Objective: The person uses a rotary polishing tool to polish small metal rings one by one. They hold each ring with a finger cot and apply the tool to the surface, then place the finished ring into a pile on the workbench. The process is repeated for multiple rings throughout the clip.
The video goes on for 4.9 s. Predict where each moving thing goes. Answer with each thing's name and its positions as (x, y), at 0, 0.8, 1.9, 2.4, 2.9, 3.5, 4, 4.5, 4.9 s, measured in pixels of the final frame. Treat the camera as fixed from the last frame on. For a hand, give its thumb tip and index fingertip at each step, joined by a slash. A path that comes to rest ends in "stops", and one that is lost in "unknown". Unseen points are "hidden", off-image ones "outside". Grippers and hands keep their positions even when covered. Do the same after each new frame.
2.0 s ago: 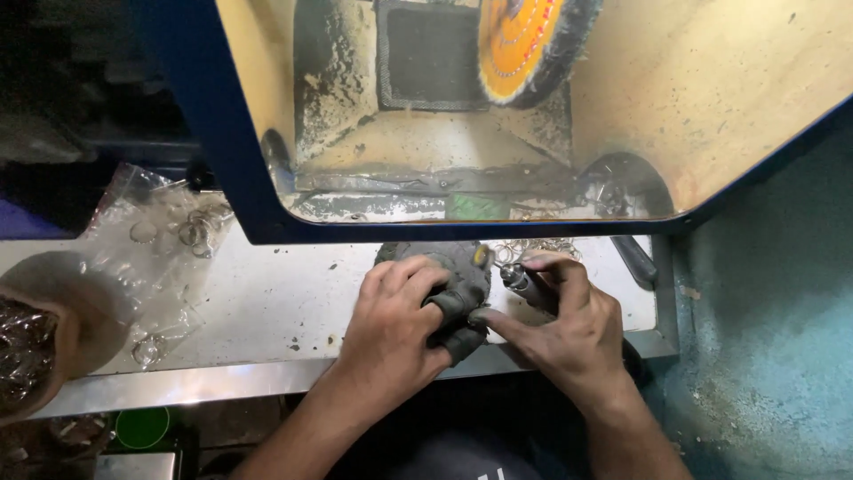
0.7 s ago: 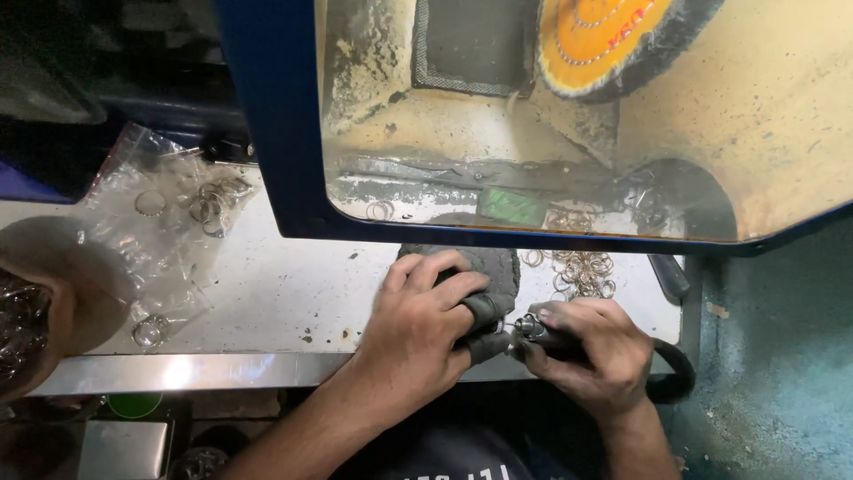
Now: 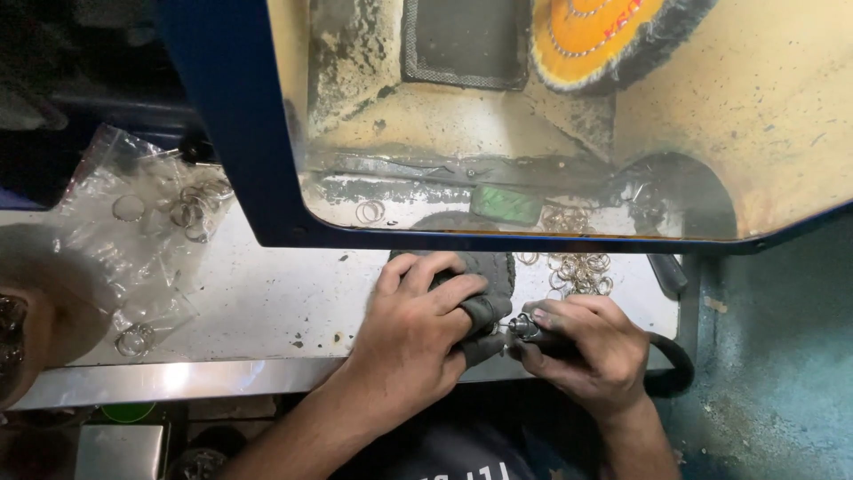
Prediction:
grey rotary polishing handpiece: (546, 335) (550, 339) (601, 318) (601, 313) (610, 325) (541, 422) (473, 386) (489, 416) (518, 402)
black-handled chuck key: (668, 275) (668, 275) (668, 275) (668, 275) (668, 275) (668, 275) (668, 275) (701, 280) (607, 437)
small metal ring: (501, 328) (499, 331) (488, 332) (493, 330) (481, 294) stops
left hand: (455, 348)/(468, 327) (471, 342)/(476, 324) (495, 342)/(468, 322) (498, 345)/(475, 323) (503, 352)/(456, 306) unknown
right hand: (521, 342)/(542, 310) (523, 341)/(547, 315) (571, 314)/(616, 308) (567, 312)/(612, 302) (577, 328)/(624, 306) (525, 446)/(557, 408) (599, 395)/(620, 367) (713, 294)/(732, 273) (592, 464)/(642, 434)

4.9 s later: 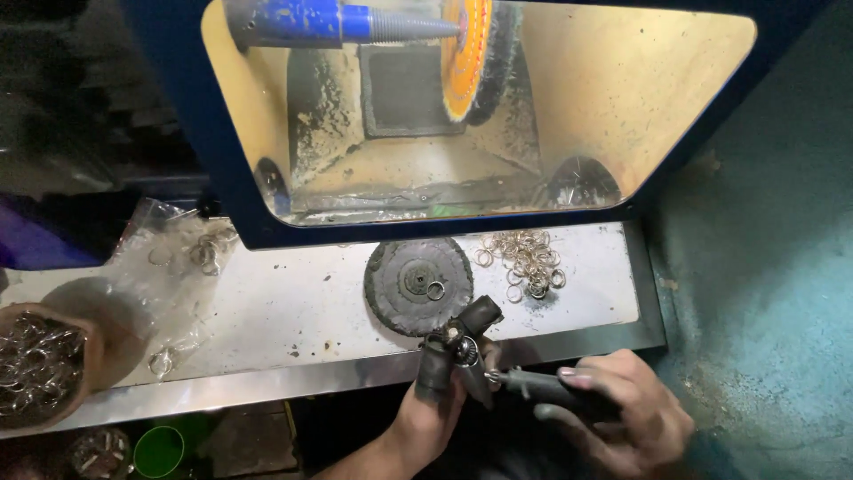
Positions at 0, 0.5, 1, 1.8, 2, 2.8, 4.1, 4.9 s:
grey rotary polishing handpiece: (472, 371) (483, 376) (506, 381) (516, 391) (516, 382) (484, 361) (489, 367) (515, 358)
black-handled chuck key: (549, 389) (543, 390) (556, 406) (557, 409) (558, 403) (541, 407) (590, 340) (611, 267)
left hand: (436, 344)/(490, 308) (479, 375)/(508, 332) (511, 396)/(520, 336) (496, 411)/(510, 349) (502, 403)/(510, 340) (473, 350)/(506, 317) (486, 370)/(498, 325) (471, 400)/(443, 323)
right hand: (539, 414)/(572, 378) (540, 408)/(562, 375) (543, 415)/(544, 390) (539, 415)/(553, 385) (543, 403)/(538, 379) (516, 417)/(544, 376) (568, 342)/(577, 321) (508, 378)/(509, 328)

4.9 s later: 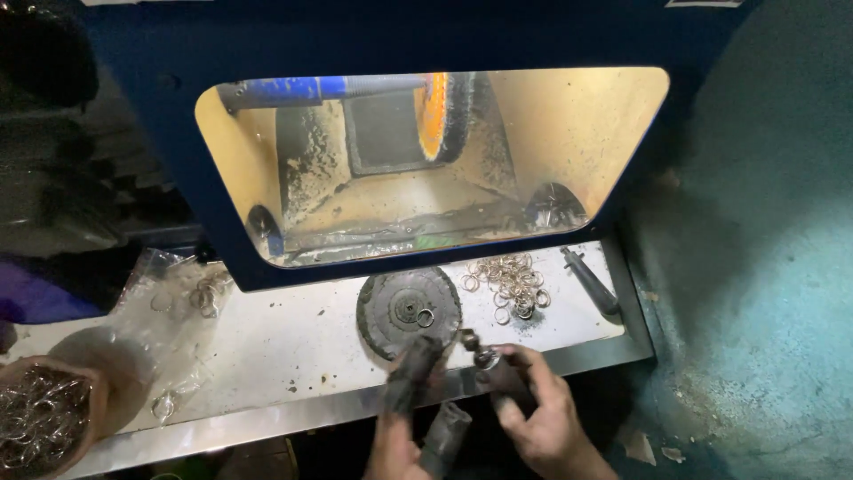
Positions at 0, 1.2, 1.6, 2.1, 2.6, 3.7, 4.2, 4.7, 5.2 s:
grey rotary polishing handpiece: (505, 379) (452, 311) (467, 305) (479, 312) (484, 307) (489, 338) stops
small metal ring: (425, 317) hidden (440, 338) (453, 343) (453, 336) (449, 343) stops
left hand: (464, 423)/(432, 349) (432, 383)/(422, 345) (420, 386)/(407, 336) (442, 363)/(424, 341) (433, 361)/(431, 328) (427, 365)/(432, 335) (419, 367)/(421, 344) stops
right hand: (499, 399)/(497, 349) (439, 341)/(432, 303) (458, 333)/(452, 294) (457, 341)/(472, 295) (470, 324)/(490, 287) (468, 353)/(485, 320) (473, 351)/(482, 317) stops

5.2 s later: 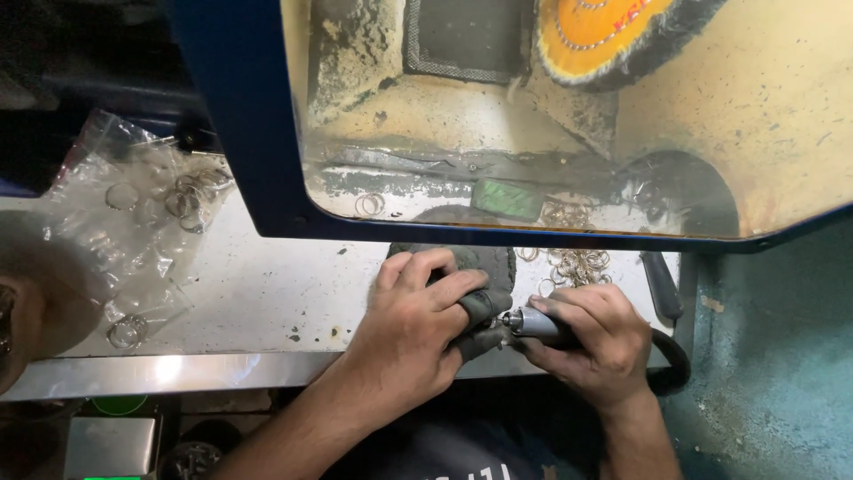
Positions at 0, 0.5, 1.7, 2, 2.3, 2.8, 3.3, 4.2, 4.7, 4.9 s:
grey rotary polishing handpiece: (542, 327) (608, 321) (597, 311) (601, 315) (599, 315) (600, 325) (564, 311) (598, 354) (602, 342) (575, 338)
small metal ring: (496, 321) (492, 322) (499, 308) (504, 308) (505, 308) (505, 309) (508, 313) (538, 341) (542, 334) (522, 338)
left hand: (456, 343)/(464, 325) (463, 339)/(464, 324) (499, 312)/(465, 318) (503, 311)/(478, 306) (510, 308)/(475, 316) (474, 323)/(471, 318) (470, 343)/(468, 306) (504, 378)/(509, 316) (503, 371)/(506, 321) (487, 350)/(498, 311)
right hand: (521, 331)/(540, 300) (586, 320)/(625, 305) (574, 315)/(608, 295) (578, 319)/(614, 297) (578, 312)/(609, 298) (550, 331)/(600, 289) (538, 328)/(572, 283) (557, 369)/(622, 338) (558, 354)/(629, 327) (537, 350)/(600, 327)

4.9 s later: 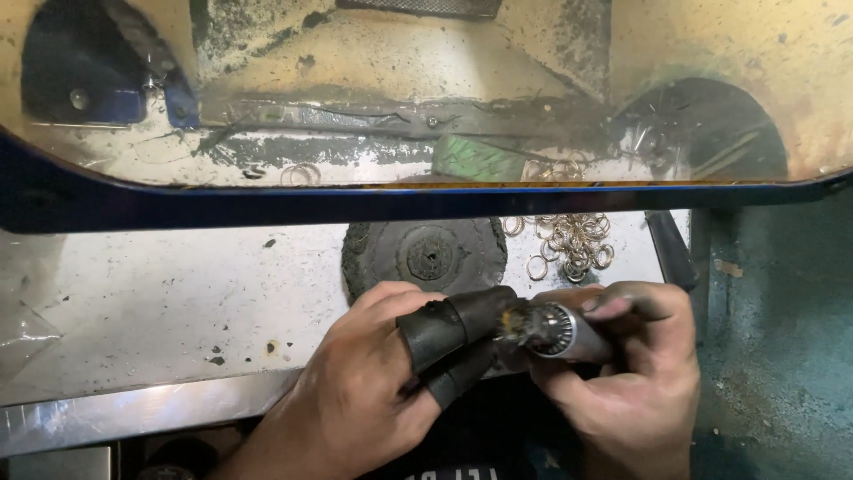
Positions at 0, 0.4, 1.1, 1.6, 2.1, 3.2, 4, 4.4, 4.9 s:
grey rotary polishing handpiece: (573, 335) (609, 297) hidden hidden (659, 409) (539, 269) (545, 272) (551, 287) (562, 278)
small metal ring: (507, 341) hidden hidden hidden hidden (470, 296) (480, 309) stops
left hand: (462, 361)/(472, 312) (451, 320)/(440, 271) (441, 293)/(430, 248) (448, 295)/(432, 246) (472, 323)/(493, 252) (436, 366)/(433, 297) (472, 336)/(454, 301) (457, 331)/(446, 310) (438, 335)/(432, 326)
right hand: (527, 352)/(604, 320) (574, 305)/(650, 276) (556, 367)/(573, 353) (517, 350)/(541, 323) (612, 372)/(617, 360) (486, 298)/(505, 252) (493, 299)/(506, 242) (497, 308)/(529, 244) (504, 306)/(566, 240)

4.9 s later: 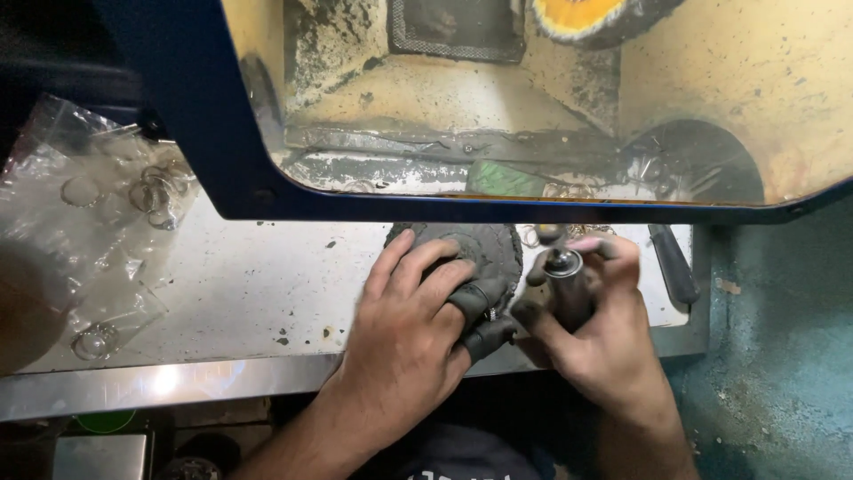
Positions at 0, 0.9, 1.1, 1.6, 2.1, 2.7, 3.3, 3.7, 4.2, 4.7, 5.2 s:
grey rotary polishing handpiece: (569, 287) (541, 320) (540, 318) (541, 319) (539, 318) (639, 314) (621, 306) (626, 298) hidden hidden hidden
small metal ring: (492, 313) (494, 319) (493, 318) (494, 317) (494, 318) (491, 321) (498, 315) hidden hidden hidden (554, 167)
left hand: (460, 333)/(455, 324) (453, 337)/(461, 330) (451, 339)/(460, 332) (447, 338)/(458, 333) (450, 338)/(460, 331) (458, 335)/(460, 331) (499, 333)/(475, 308) (489, 275)/(491, 230) (513, 186)/(544, 144) (577, 193)/(550, 139) (540, 194)/(534, 132)
right hand: (518, 310)/(573, 254) (523, 334)/(538, 298) (521, 333)/(537, 298) (523, 332)/(538, 297) (520, 325)/(535, 296) (619, 302)/(649, 291) (581, 311)/(636, 287) (601, 305)/(634, 280) unknown

